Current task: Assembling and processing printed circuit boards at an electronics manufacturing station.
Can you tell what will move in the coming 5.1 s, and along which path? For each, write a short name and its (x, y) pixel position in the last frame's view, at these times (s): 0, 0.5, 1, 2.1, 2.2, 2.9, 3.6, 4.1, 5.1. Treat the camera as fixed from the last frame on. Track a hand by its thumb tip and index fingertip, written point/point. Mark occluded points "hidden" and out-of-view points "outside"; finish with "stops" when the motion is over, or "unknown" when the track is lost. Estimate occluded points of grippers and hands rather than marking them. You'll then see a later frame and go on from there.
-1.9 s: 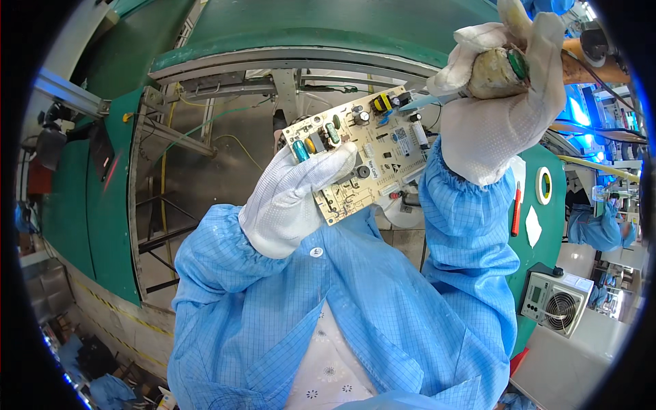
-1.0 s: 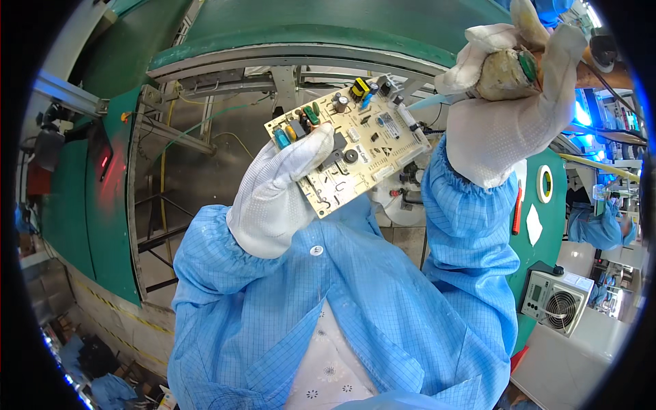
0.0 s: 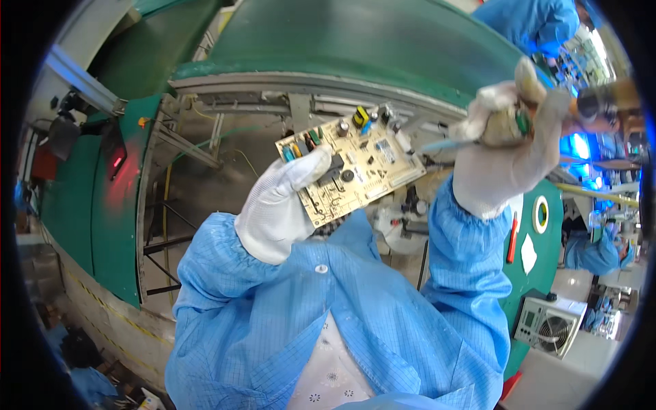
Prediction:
cream and green circuit board: (351, 166) (172, 62) (133, 58) (121, 73) stops
cream and green circuit board: hidden (553, 117) (553, 117) (553, 117) (553, 117) (550, 115) (541, 100) (475, 41) (417, 12)
orange glue dispenser with blue nozzle: (533, 119) (569, 160) (576, 196) stops
left hand: (320, 148)/(348, 139) (170, 64)/(179, 52) (143, 54)/(124, 58) (351, 67)/(348, 40) (352, 67)/(349, 40) (346, 69)/(343, 46) (348, 67)/(341, 46) (354, 64)/(342, 44) (398, 17)/(399, 13)
right hand: (566, 117)/(513, 62) (542, 106)/(514, 94) (505, 100)/(494, 107) (530, 112)/(550, 116) (531, 109)/(549, 116) (535, 102)/(552, 115) (539, 107)/(539, 102) (473, 42)/(473, 30) (483, 90)/(487, 91)

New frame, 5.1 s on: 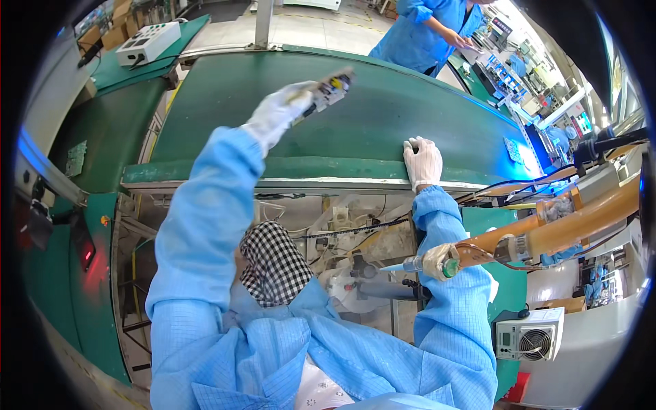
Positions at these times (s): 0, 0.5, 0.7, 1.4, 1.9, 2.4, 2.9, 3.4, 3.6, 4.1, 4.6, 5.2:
cream and green circuit board: (324, 93) (142, 194) (108, 246) (73, 270) (72, 272) (65, 258) (144, 255) (280, 255) (301, 264) (301, 281) (293, 274) (291, 281)
orange glue dispenser with blue nozzle: (472, 253) (472, 253) (472, 253) (472, 253) (472, 253) (472, 253) (466, 213) (403, 204) (404, 213) (387, 234) (412, 205) (410, 189)
left hand: (309, 99)/(313, 91) (121, 209)/(134, 184) (88, 247)/(99, 229) (53, 266)/(62, 259) (52, 267)/(60, 259) (45, 262)/(52, 259) (121, 245)/(135, 228) (270, 262)/(282, 229) (292, 271)/(303, 235) (299, 293)/(308, 248) (285, 284)/(298, 243) (271, 279)/(290, 250)
right hand: (409, 144)/(414, 143) (414, 141)/(419, 140) (415, 138)/(421, 138) (417, 137)/(424, 136) (419, 139)/(424, 136) (448, 130)/(448, 126) (466, 196)/(449, 151) (392, 180)/(371, 132) (413, 194)/(371, 149) (363, 228)/(355, 189) (402, 200)/(387, 160) (404, 184)/(404, 148)

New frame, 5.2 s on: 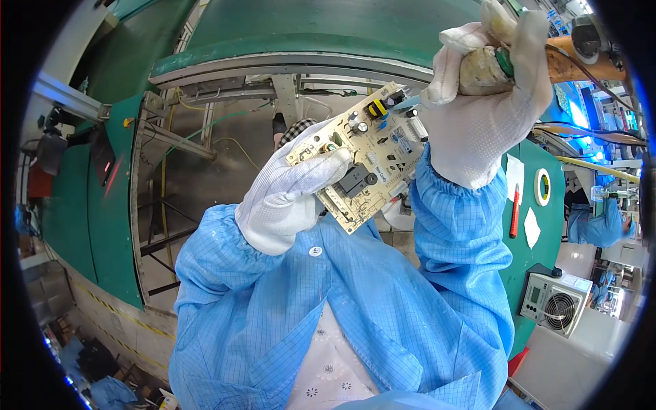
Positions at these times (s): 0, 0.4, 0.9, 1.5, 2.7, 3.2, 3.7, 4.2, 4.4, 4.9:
cream and green circuit board: (361, 157) (353, 156) (350, 158) (337, 145) (276, 110) (261, 69) (321, 5) stops
orange glue dispenser with blue nozzle: (515, 66) (514, 70) (514, 68) (517, 83) (560, 121) (568, 154) stops
left hand: (336, 151)/(358, 126) (329, 153)/(347, 130) (324, 153)/(343, 131) (291, 142)/(315, 119) (249, 109)/(276, 91) (227, 65)/(261, 46) outside outside stops
right hand: (531, 37)/(520, 13) (520, 48)/(499, 16) (510, 45)/(478, 18) (554, 74)/(500, 27) (563, 83)/(523, 53) (470, 44)/(474, 46) (461, 62)/(468, 64) (465, 66)/(473, 76) stops

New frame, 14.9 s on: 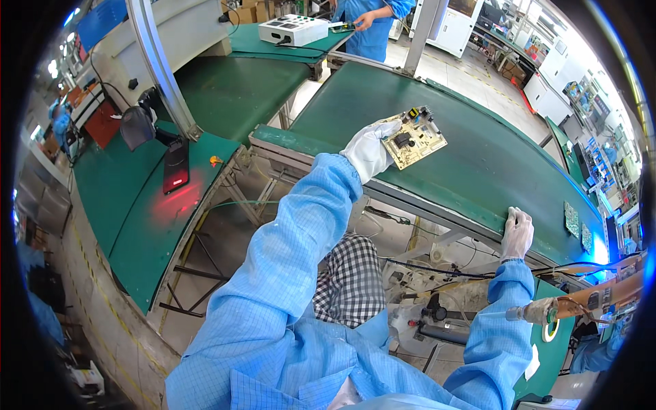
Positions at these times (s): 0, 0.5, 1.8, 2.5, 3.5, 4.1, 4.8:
cream and green circuit board: (412, 137) (413, 138) (412, 138) (413, 137) (409, 138) (386, 122) (380, 115)
left hand: (394, 123)/(406, 119) (395, 123)/(405, 119) (394, 124)/(405, 120) (395, 122)/(407, 119) (390, 122)/(402, 119) (361, 121)/(369, 110) (359, 109)/(367, 106)

